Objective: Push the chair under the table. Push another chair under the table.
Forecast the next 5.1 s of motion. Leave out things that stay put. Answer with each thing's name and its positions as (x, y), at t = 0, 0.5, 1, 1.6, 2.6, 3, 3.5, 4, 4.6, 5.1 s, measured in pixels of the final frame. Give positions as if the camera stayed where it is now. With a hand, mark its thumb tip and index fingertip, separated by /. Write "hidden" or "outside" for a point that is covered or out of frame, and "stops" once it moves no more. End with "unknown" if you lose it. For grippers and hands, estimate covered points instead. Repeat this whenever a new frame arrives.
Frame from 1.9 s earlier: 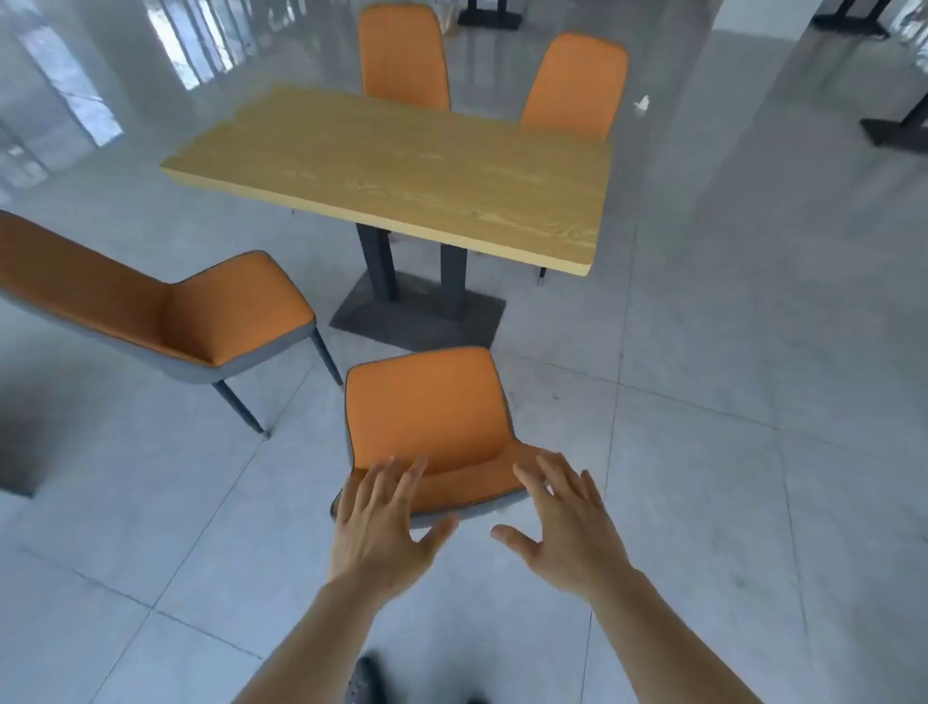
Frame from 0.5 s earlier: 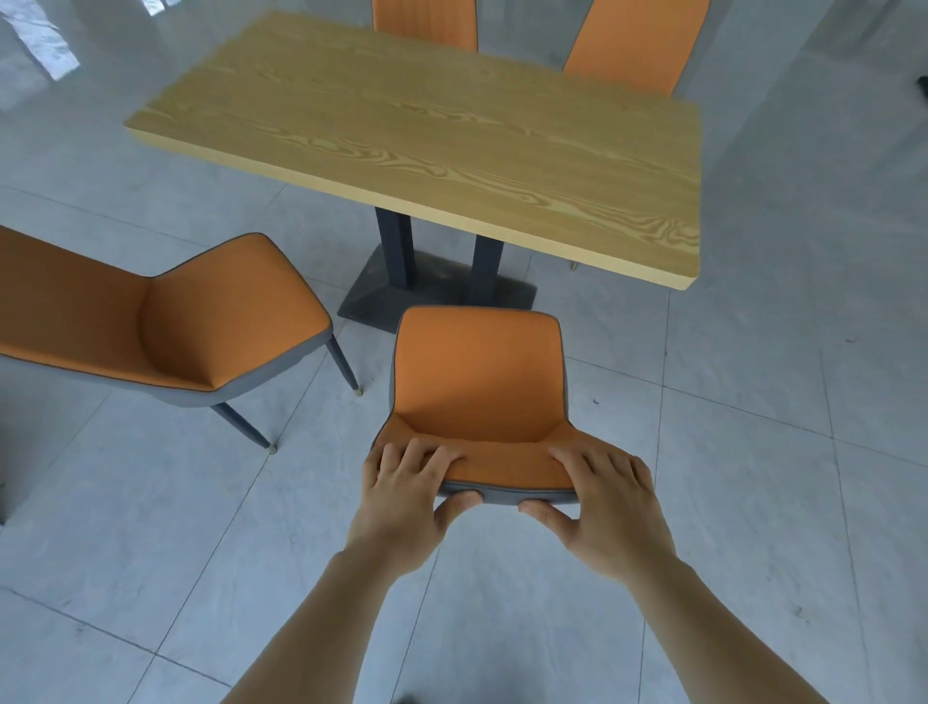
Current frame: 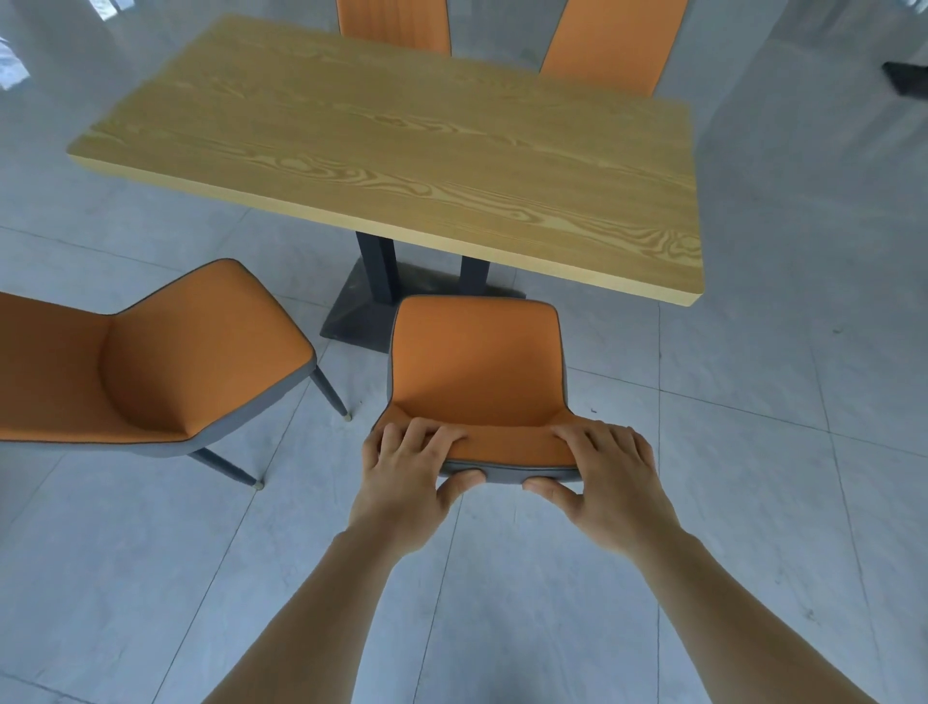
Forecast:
orange chair with grey back: (145, 370) (145, 370) (145, 370) (145, 370) (145, 370) (145, 370) (132, 344) (140, 318) (180, 272) (183, 252)
left hand: (478, 465)/(463, 434) (489, 432)/(470, 410) (413, 414)/(395, 350) outside outside outside outside outside outside outside/(36, 213)
right hand: (531, 477)/(554, 435) (539, 440)/(559, 410) (454, 433)/(492, 367) outside outside outside outside outside outside/(41, 280) outside/(81, 261)

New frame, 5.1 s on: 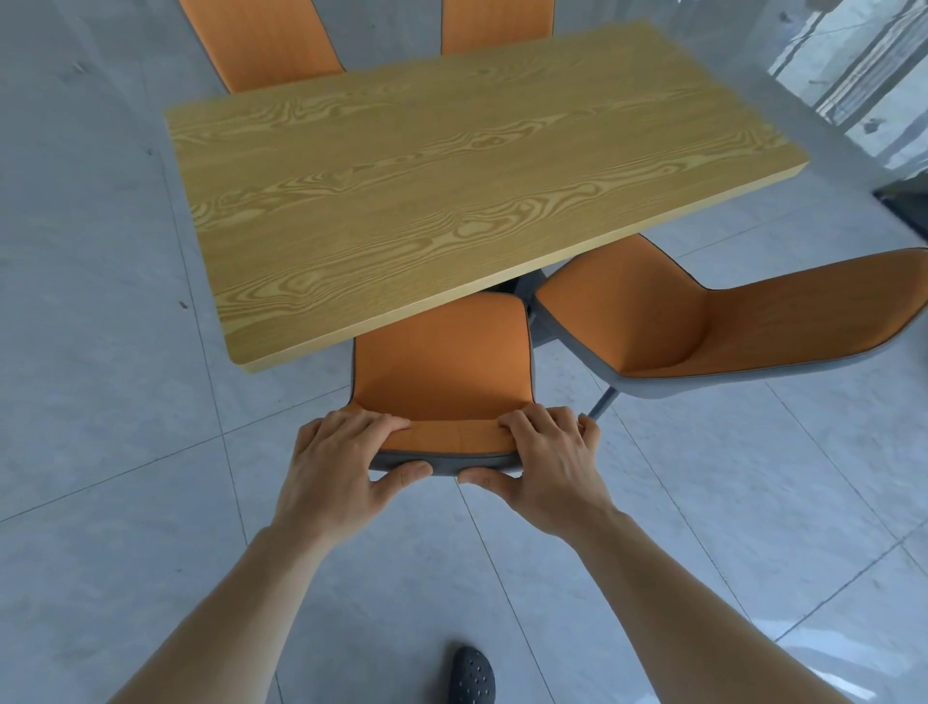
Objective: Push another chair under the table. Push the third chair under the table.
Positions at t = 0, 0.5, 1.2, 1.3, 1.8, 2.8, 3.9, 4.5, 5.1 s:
orange chair with grey back: (444, 380) (450, 389) (428, 370) stops
orange chair with stained seat: (264, 41) (264, 41) (264, 41) (264, 41) (264, 41) (264, 41) (264, 41) (264, 41) (290, 43)
left hand: (425, 459)/(405, 429) (414, 481)/(392, 423) outside outside outside outside outside outside outside
right hand: (460, 469)/(502, 435) (461, 484)/(495, 414) outside/(67, 220) outside outside outside outside outside outside

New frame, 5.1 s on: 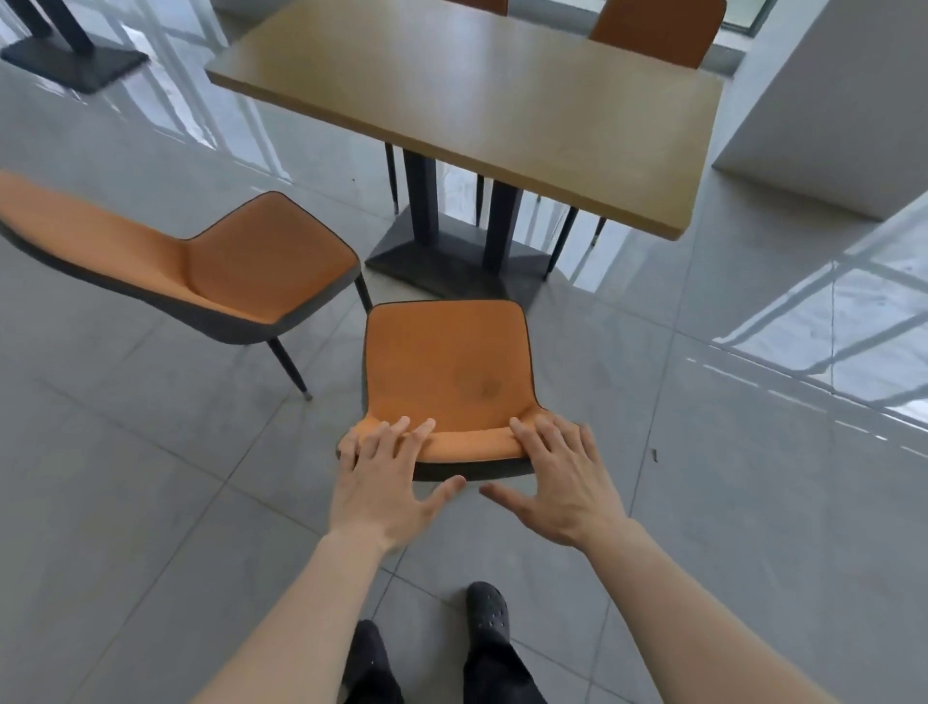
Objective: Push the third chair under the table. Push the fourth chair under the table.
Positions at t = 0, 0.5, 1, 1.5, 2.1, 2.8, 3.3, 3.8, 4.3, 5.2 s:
orange chair with stained seat: (450, 392) (445, 388) (469, 334) (488, 287) (498, 274) (489, 280) stops
orange chair with grey back: (210, 273) (210, 273) (210, 273) (210, 273) (210, 273) (210, 273) (210, 273) (210, 273) (210, 273) (223, 219)
left hand: (462, 474)/(430, 418) (448, 455)/(432, 431) (452, 360)/(443, 335) (476, 283)/(468, 270) (492, 261)/(483, 247) (265, 207)/(267, 163) outside outside outside/(12, 151) (38, 165)/(86, 168)
right hand: (482, 480)/(513, 417) (475, 453)/(516, 427) (474, 356)/(517, 357) (498, 282)/(537, 292) (516, 257)/(551, 261) (298, 215)/(368, 191) outside/(88, 140) outside/(77, 140) outside/(59, 204) (48, 178)/(130, 204)

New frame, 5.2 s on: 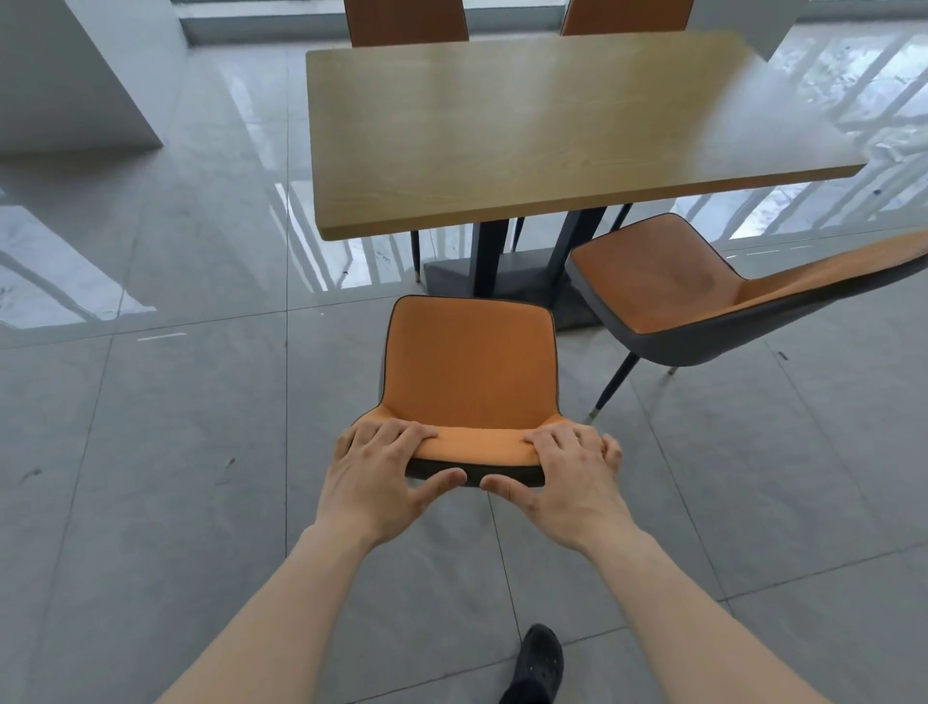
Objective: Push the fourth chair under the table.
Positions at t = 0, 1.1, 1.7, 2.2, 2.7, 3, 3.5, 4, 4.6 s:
orange chair with grey back: (470, 389) (481, 329) (497, 338) stops
left hand: (461, 469)/(434, 431) (495, 346)/(462, 334) (551, 360)/(507, 352) (560, 367)/(515, 355) (565, 363)/(516, 348) (630, 312)/(573, 291) (851, 260)/(775, 245) outside/(860, 249) (927, 273)/(848, 274)
right hand: (484, 476)/(523, 437) (519, 345)/(541, 336) (577, 361)/(581, 341) (586, 365)/(590, 344) (587, 364)/(591, 342) (658, 327)/(657, 298) (898, 256)/(859, 235) outside/(903, 222) outside/(897, 264)

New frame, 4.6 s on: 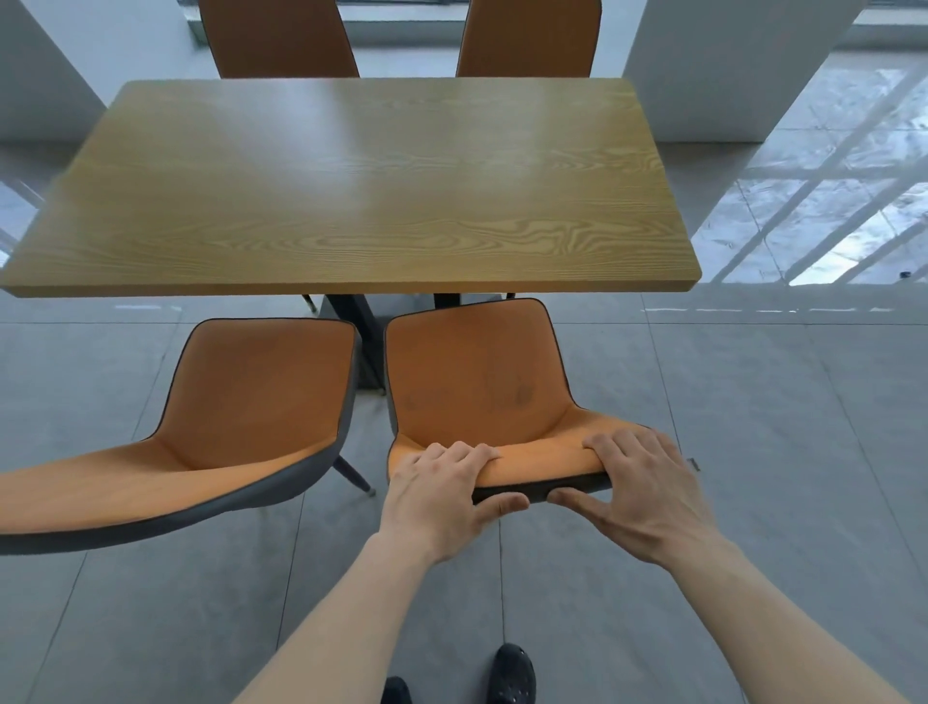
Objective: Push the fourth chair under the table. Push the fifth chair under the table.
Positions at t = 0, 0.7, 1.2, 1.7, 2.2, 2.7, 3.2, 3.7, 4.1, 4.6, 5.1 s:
orange chair with stained seat: (486, 406) (479, 428) (479, 426) (479, 428) (507, 392) stops
left hand: (526, 493)/(496, 452) (486, 535)/(470, 480) (484, 533)/(465, 479) (483, 538)/(460, 473) (469, 564)/(447, 453) (883, 488)/(790, 367) outside outside/(896, 0) outside outside outside
right hand: (552, 488)/(589, 447) (514, 537)/(570, 501) (513, 532)/(562, 486) (512, 545)/(564, 469) (526, 570)/(592, 474) outside outside outside outside outside outside

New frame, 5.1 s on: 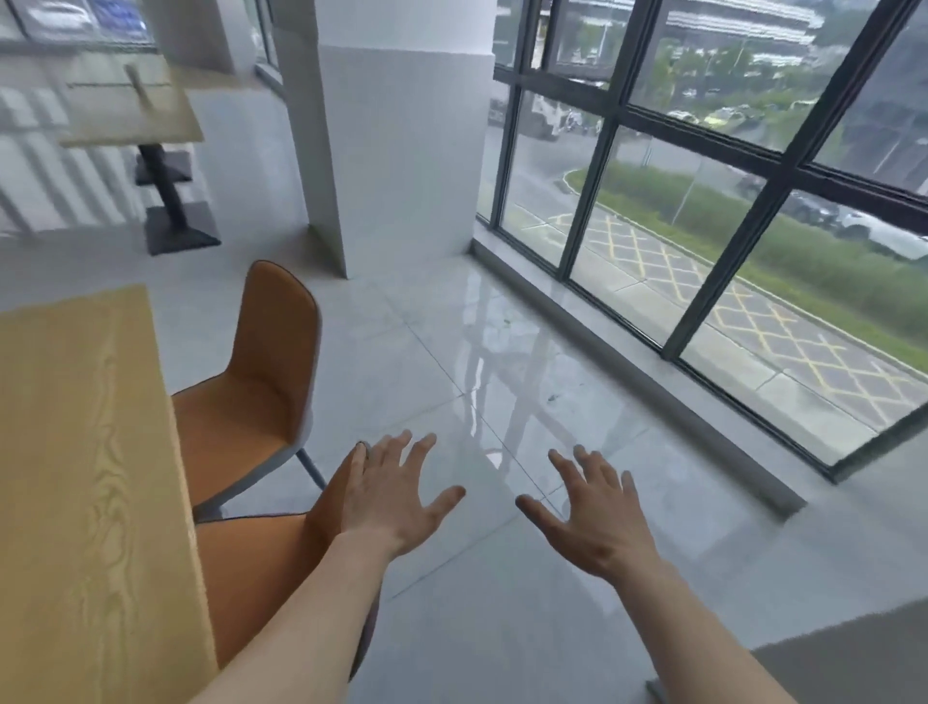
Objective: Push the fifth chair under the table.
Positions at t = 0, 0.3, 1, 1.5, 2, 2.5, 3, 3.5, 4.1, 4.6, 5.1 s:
orange chair with grey back: (276, 566) (276, 566) (276, 566) (303, 547) (317, 491) (338, 471) (336, 476) (340, 472) (325, 464) stops
left hand: (458, 480)/(430, 426) (432, 423)/(388, 396) (354, 504)/(291, 538) (371, 520)/(332, 563) (388, 457)/(366, 495) (400, 421)/(387, 453) (402, 433)/(389, 464) (402, 428)/(391, 456) (389, 419)/(379, 450) (390, 411)/(382, 442) (388, 409)/(383, 442)
right hand: (524, 493)/(553, 445) (492, 412)/(496, 375) (366, 480)/(329, 455) (376, 514)/(353, 502) (391, 449)/(364, 456) (399, 411)/(375, 417) (402, 418)/(373, 425) (401, 408)/(376, 420) (388, 406)/(356, 424) stops

